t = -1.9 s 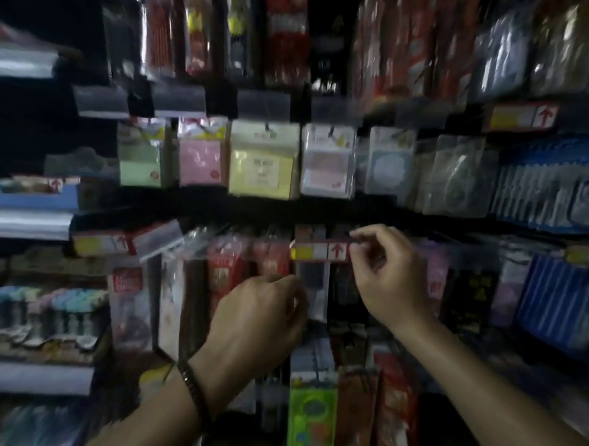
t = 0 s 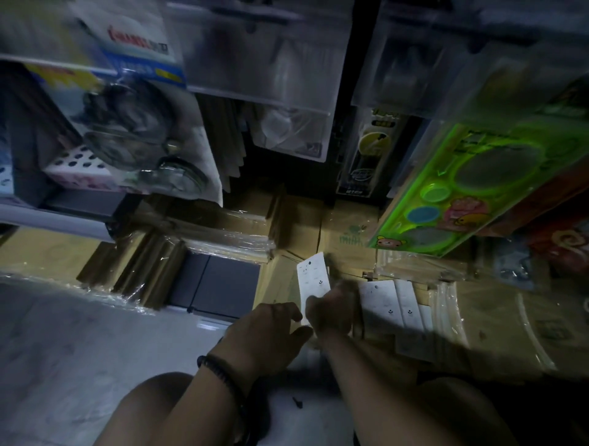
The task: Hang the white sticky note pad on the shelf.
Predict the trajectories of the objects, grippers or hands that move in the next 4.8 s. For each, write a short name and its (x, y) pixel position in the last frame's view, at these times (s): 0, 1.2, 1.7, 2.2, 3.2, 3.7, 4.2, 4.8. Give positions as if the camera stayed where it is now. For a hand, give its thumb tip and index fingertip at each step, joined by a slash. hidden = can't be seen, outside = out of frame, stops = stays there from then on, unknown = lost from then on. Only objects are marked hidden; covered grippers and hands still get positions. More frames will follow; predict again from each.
white sticky note pad with teal border: (314, 283) (427, 377) hidden hidden hidden hidden hidden hidden
left hand: (312, 323)/(305, 311) (377, 381)/(371, 325) unknown
right hand: (316, 298)/(330, 290) (416, 388)/(461, 340) unknown

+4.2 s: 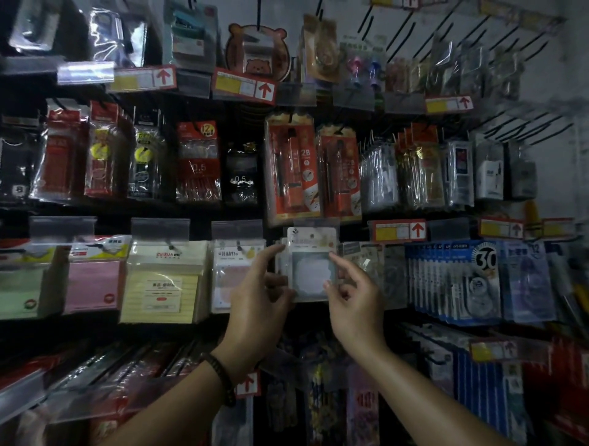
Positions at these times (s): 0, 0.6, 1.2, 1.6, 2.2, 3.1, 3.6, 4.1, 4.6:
left hand: (289, 291)/(284, 248) (299, 301)/(293, 253) (278, 359)/(280, 354) outside outside outside outside outside outside
right hand: (326, 283)/(332, 252) (324, 281)/(328, 251) (317, 316)/(324, 289) outside outside outside outside outside outside

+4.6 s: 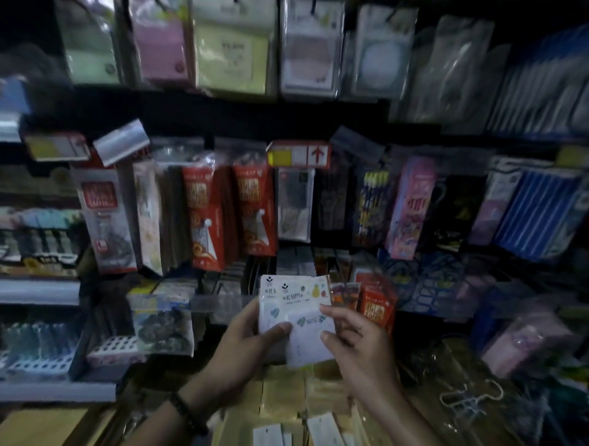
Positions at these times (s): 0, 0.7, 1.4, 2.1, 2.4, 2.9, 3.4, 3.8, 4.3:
white sticky note pad with leaf print: (309, 320) (352, 96) (315, 35) hidden hidden hidden hidden hidden hidden
white sticky note pad with leaf print: (272, 315) (294, 115) (247, 56) (300, 61) (311, 43) (312, 53) (306, 50) stops
left hand: (283, 327)/(283, 301) (292, 119)/(302, 93) (233, 61)/outside (286, 54)/(283, 25) (290, 66)/(294, 17) (308, 70)/(301, 21) (296, 103)/(298, 91) (254, 326)/(250, 331) outside
right hand: (320, 334)/(318, 307) (365, 131)/(366, 87) (333, 61)/(332, 21) (314, 78)/(328, 21) (331, 60)/outside (331, 57)/(341, 13) (331, 88)/(338, 58) (293, 280)/(293, 286) outside

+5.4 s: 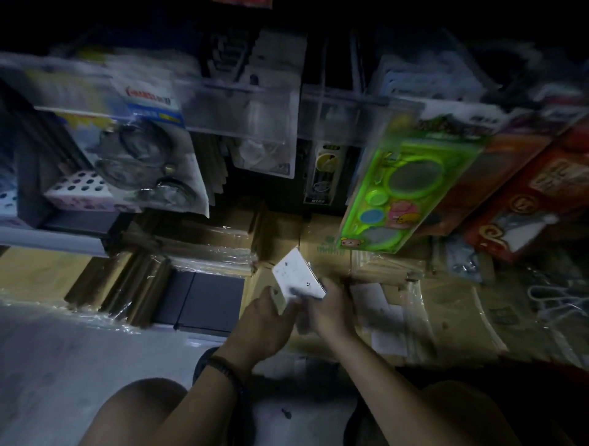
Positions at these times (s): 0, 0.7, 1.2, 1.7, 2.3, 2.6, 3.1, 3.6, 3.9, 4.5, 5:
white sticky note pad with teal border: (297, 278) (356, 338) hidden hidden hidden hidden hidden hidden hidden hidden hidden
white sticky note pad with teal border: hidden (297, 286) outside hidden hidden hidden hidden hidden hidden hidden hidden
left hand: (300, 298)/(288, 293) (326, 332)/(326, 304) unknown
right hand: (297, 294)/(304, 293) (356, 351)/(358, 319) unknown

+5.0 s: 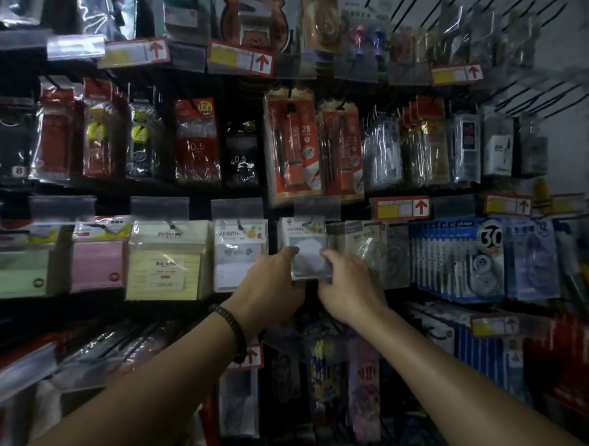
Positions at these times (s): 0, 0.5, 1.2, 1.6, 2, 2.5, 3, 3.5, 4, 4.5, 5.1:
white sticky note pad with leaf print: outside outside outside outside outside outside outside outside (241, 317) (236, 247) (243, 256)
white sticky note pad with pear print: hidden hidden hidden hidden hidden hidden outside outside (176, 338) (168, 273) (179, 269)
left hand: (300, 276)/(299, 244) outside outside outside outside outside outside outside (165, 359)/(182, 334) (155, 284)/(152, 257) (165, 275)/(162, 257)
right hand: (322, 278)/(322, 247) outside outside outside outside outside outside outside (259, 330)/(255, 300) (251, 261)/(249, 233) (260, 261)/(260, 234)

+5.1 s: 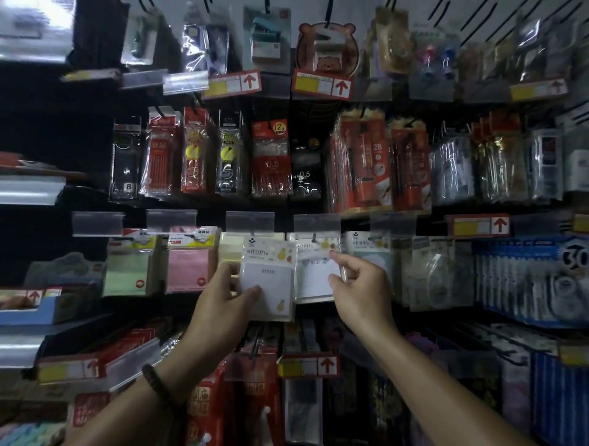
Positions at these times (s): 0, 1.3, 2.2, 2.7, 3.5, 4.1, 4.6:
white sticky note pad with pear print: (268, 279) (315, 266) (313, 267) hidden hidden hidden hidden
left hand: (256, 283)/(253, 267) (309, 287)/(298, 250) (321, 320)/(319, 295) outside outside outside outside
right hand: (336, 274)/(335, 248) (324, 280)/(333, 243) (331, 298)/(335, 270) outside outside outside outside

